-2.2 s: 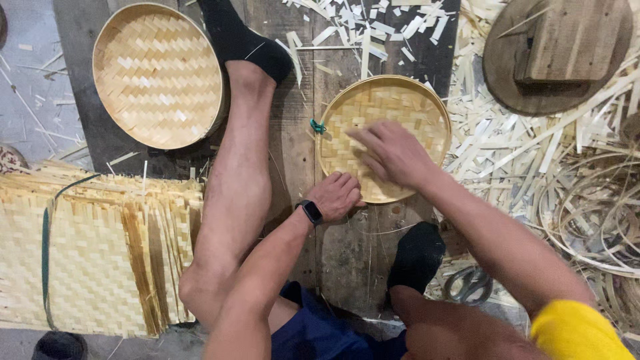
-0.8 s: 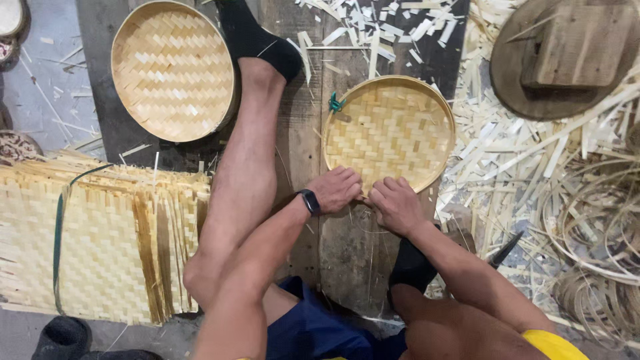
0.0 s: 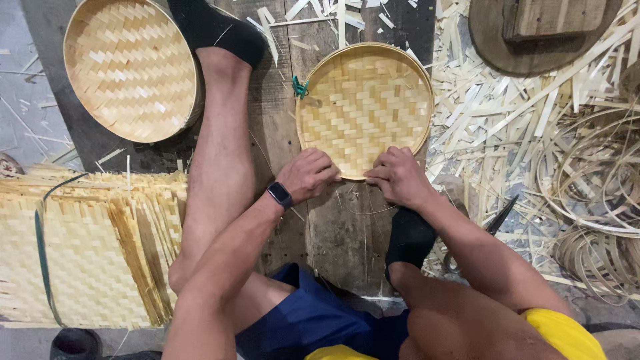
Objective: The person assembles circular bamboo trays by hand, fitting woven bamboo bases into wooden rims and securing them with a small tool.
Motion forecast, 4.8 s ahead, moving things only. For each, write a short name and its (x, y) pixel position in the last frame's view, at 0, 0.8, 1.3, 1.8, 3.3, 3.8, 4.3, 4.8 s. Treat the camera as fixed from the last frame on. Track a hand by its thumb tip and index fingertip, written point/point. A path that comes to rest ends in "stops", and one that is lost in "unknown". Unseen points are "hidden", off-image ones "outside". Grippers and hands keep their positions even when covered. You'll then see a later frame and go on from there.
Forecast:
small green clip: (299, 88) (286, 120) stops
left hand: (332, 177)/(331, 172) (340, 189)/(338, 179) (345, 188)/(334, 179) (349, 187)/(334, 178) (331, 182)/(330, 175) stops
right hand: (369, 182)/(368, 176) (382, 187)/(381, 178) (380, 67)/(391, 61) (407, 75)/(413, 67) (365, 184)/(364, 178) (353, 187)/(358, 178) (354, 186)/(353, 178) (361, 185)/(352, 176)

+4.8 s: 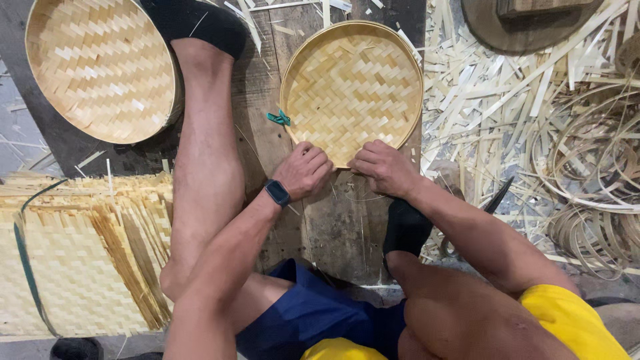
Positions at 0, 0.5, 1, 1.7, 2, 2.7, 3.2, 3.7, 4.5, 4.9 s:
small green clip: (279, 118) (279, 118) (284, 140) stops
left hand: (328, 172)/(329, 163) (328, 171)/(329, 163) (329, 170)/(332, 161) (325, 173)/(333, 162) (322, 171)/(330, 163) (324, 160)/(331, 153) (321, 159)/(332, 149) (321, 169)/(328, 159) (337, 162)/(338, 147) (332, 149)/(325, 157)
right hand: (361, 173)/(352, 166) (349, 169)/(352, 160) (339, 177)/(342, 157) (343, 171)/(344, 167) (348, 171)/(346, 168) (359, 165)/(356, 162) (357, 161)/(357, 155) (356, 166)/(359, 156) (376, 158)/(379, 154) (356, 170)/(369, 152)

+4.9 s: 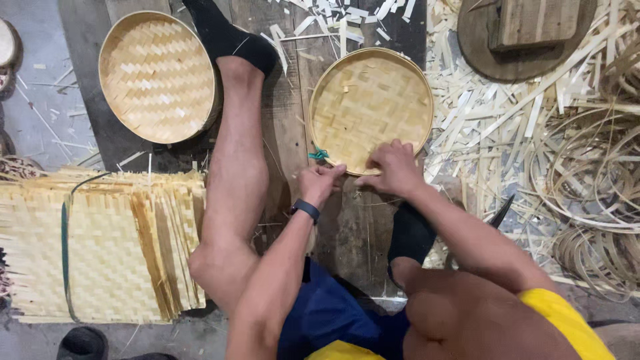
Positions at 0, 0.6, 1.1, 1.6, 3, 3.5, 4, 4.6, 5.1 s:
shallow round woven bamboo tray: (371, 112) (361, 112) (365, 113) (375, 127) (353, 120) (345, 117) (350, 116) (350, 110) (346, 110)
small green clip: (318, 155) (318, 155) (306, 136) (312, 122) (329, 61) (367, 51) (408, 74) (424, 113) (443, 139)
left hand: (341, 166)/(334, 173) (334, 163)/(326, 165) (358, 180)/(359, 179) (362, 169)/(355, 158) (360, 178)/(353, 175) (367, 168)/(362, 166) (353, 171)/(353, 168) (350, 171)/(354, 163) (365, 169)/(363, 166)
right hand: (363, 183)/(375, 168) (388, 177)/(389, 161) (390, 177)/(397, 162) (392, 165)/(406, 157) (397, 149)/(414, 150) (393, 145)/(407, 144) (402, 134)/(415, 135) (403, 127)/(418, 100) (434, 120)/(430, 132)

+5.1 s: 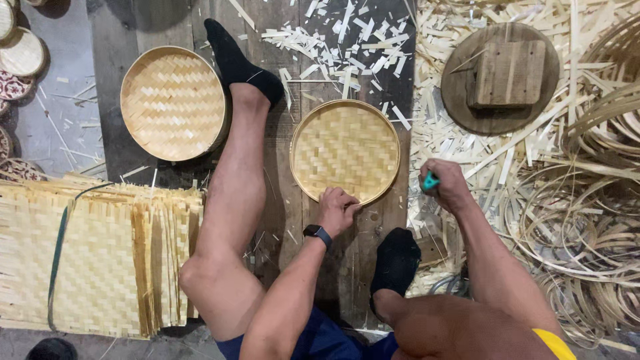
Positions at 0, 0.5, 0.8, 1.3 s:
shallow round woven bamboo tray: (345, 153) (347, 156) (345, 160) (396, 217)
small green clip: (429, 182) (408, 178) hidden hidden
left hand: (359, 207)/(357, 205) (368, 206)/(357, 207) (368, 212)/(361, 209) (383, 226)/(391, 208)
right hand: (422, 168)/(419, 179) (386, 184)/(403, 187) (386, 174)/(398, 171) (408, 219)/(405, 206)

